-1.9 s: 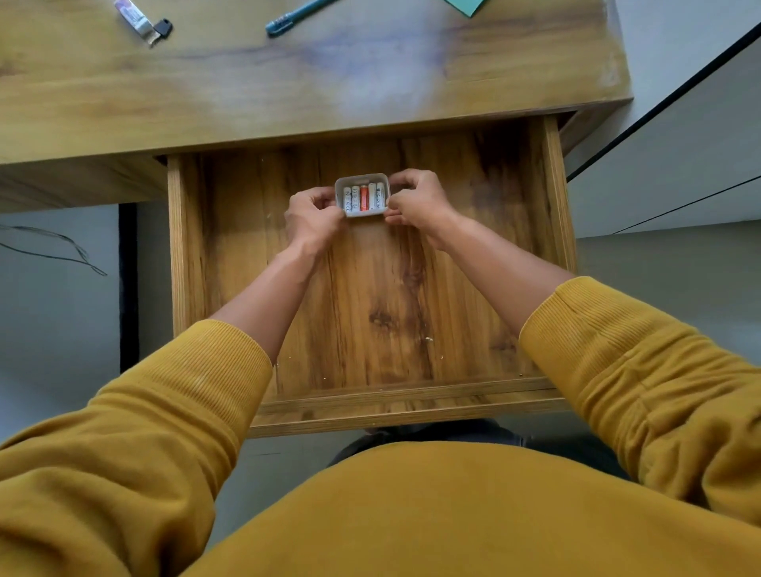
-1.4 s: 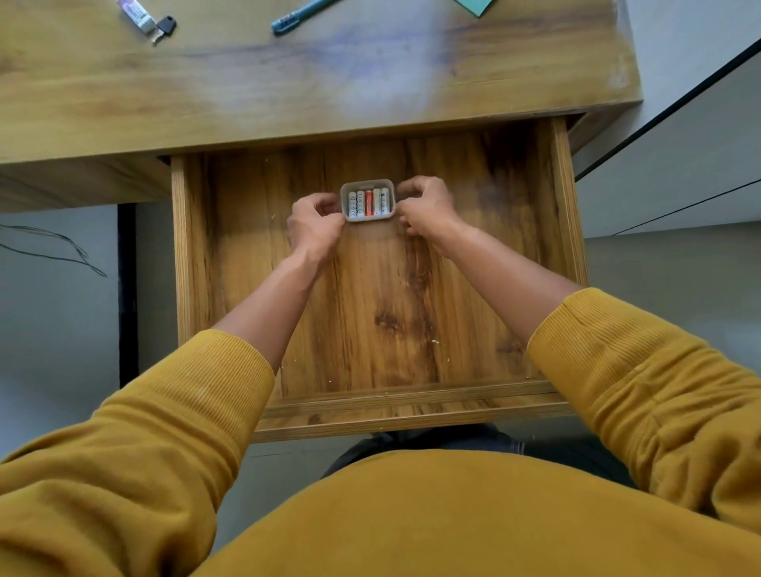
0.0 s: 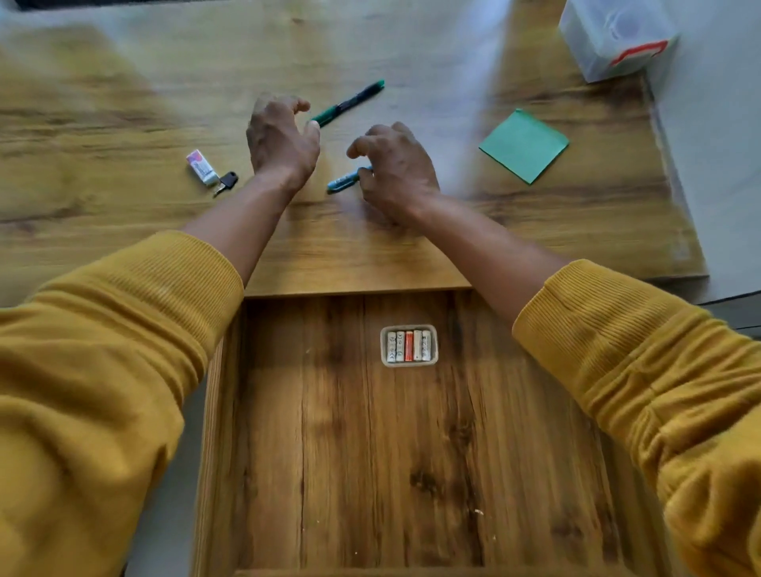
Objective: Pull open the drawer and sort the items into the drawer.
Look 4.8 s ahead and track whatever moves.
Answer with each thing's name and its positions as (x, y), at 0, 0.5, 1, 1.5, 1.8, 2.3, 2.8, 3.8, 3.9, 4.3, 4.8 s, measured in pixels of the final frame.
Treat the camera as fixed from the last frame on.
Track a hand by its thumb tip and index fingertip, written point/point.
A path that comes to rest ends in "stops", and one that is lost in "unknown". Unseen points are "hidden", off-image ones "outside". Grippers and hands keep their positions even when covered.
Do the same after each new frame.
green and black marker: (348, 105) (342, 107) (321, 155) (289, 355) (294, 413) (304, 416) stops
light blue pen: (354, 177) (351, 184) (348, 169) (332, 324) (328, 385) (332, 403) stops
white and pink eraser: (202, 168) (202, 168) (202, 168) (202, 168) (202, 168) (202, 168) (202, 168) (202, 168) (201, 164) (201, 163) (217, 201)
small key with black head: (226, 183) (226, 183) (226, 183) (226, 183) (226, 183) (226, 183) (226, 183) (226, 183) (224, 182) (230, 179) (257, 212)
left hand: (311, 116)/(303, 101) (315, 128)/(309, 126) (275, 128)/(273, 118) (280, 285)/(274, 276) (300, 358)/(297, 347) (304, 364)/(303, 352) (299, 348)/(298, 332) (197, 180)/(181, 152) (203, 175)/(180, 146) (212, 175)/(192, 153) (230, 221)/(200, 183)
right hand: (368, 165)/(351, 150) (370, 167)/(356, 169) (366, 171)/(362, 167) (328, 304)/(334, 299) (326, 368)/(331, 362) (330, 390)/(333, 383) (327, 362)/(332, 359) (219, 173)/(219, 158) (221, 174)/(218, 157) (230, 179)/(230, 171) (271, 213)/(257, 208)

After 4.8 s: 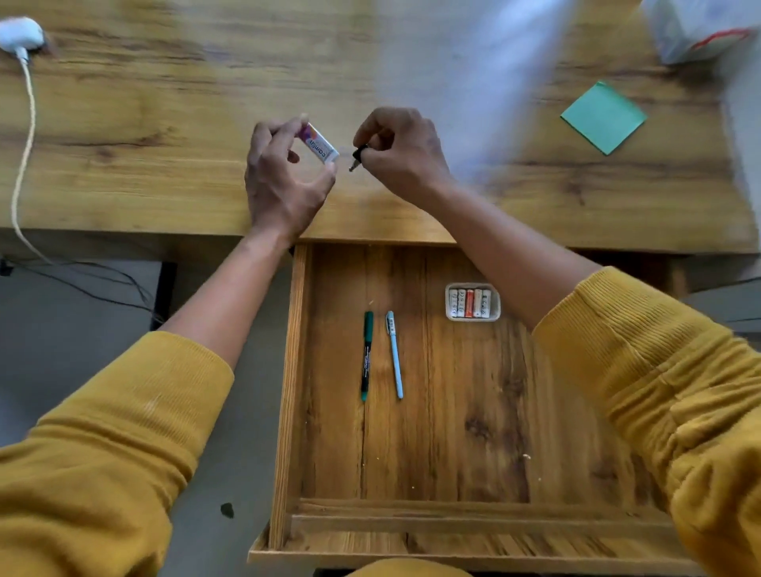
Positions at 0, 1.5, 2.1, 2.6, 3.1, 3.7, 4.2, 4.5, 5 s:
white and pink eraser: (317, 143) (428, 413) (423, 419) stops
small key with black head: (358, 157) (461, 411) stops
green sticky note pad: (603, 118) (603, 118) (603, 118) (603, 118) (605, 118) (629, 115) (599, 221) (548, 320) (501, 364)
left hand: (334, 163)/(305, 122) (442, 431)/(441, 383) (530, 281)/(530, 256) (583, 142)/(568, 117) (579, 137)/(578, 103) (604, 129)/(631, 100) (576, 193)/(569, 180) (518, 316)/(512, 307) (476, 360)/(466, 349)
right hand: (378, 158)/(362, 151) (467, 408)/(465, 404) (554, 275)/(555, 267) (623, 152)/(641, 125) (615, 147)/(614, 135) (656, 134)/(649, 128) (647, 210)/(653, 198) (578, 306)/(582, 297) (529, 364)/(531, 344)

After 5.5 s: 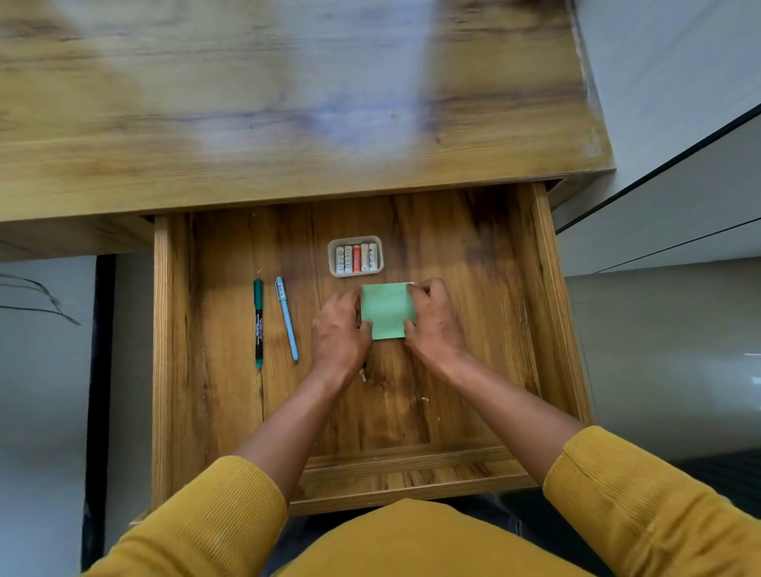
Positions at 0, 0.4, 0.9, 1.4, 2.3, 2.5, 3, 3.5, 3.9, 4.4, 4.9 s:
green sticky note pad: (389, 310) (386, 311) (368, 209) (368, 209) (368, 209) (368, 209) (368, 209) (368, 209) (368, 209) hidden hidden
wooden desk drawer: (365, 340) (365, 340) (365, 340) (369, 337) (367, 297) (366, 286) (365, 264) (362, 256) (362, 255) (359, 243) (357, 233)
left hand: (367, 317)/(358, 288) (370, 325)/(364, 298) (364, 432)/(362, 422) (352, 469)/(344, 453) (346, 398)/(340, 390) (345, 380)/(339, 370) (345, 329)/(326, 317) (344, 291)/(320, 257) (334, 327)/(301, 224) (337, 295)/(288, 176) (333, 263)/(292, 168)
right hand: (409, 317)/(414, 280) (405, 318)/(406, 291) (372, 437)/(379, 423) (381, 467)/(384, 443) (374, 397)/(375, 380) (372, 379)/(375, 363) (368, 329)/(375, 309) (349, 293)/(357, 247) (361, 323)/(358, 234) (356, 293)/(365, 181) (352, 260)/(374, 167)

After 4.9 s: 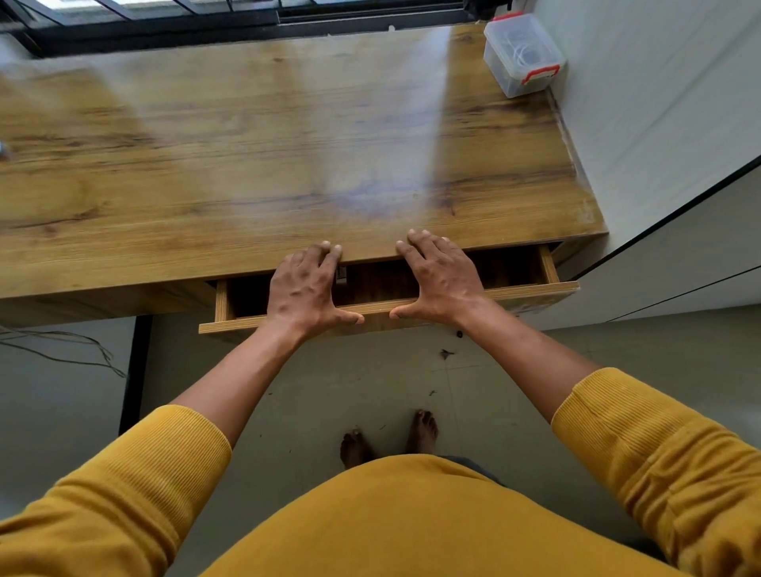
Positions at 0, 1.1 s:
wooden desk drawer: (385, 290) (380, 275)
left hand: (369, 317)/(335, 240) (351, 277)/(329, 258)
right hand: (385, 315)/(402, 238) (390, 267)/(407, 237)

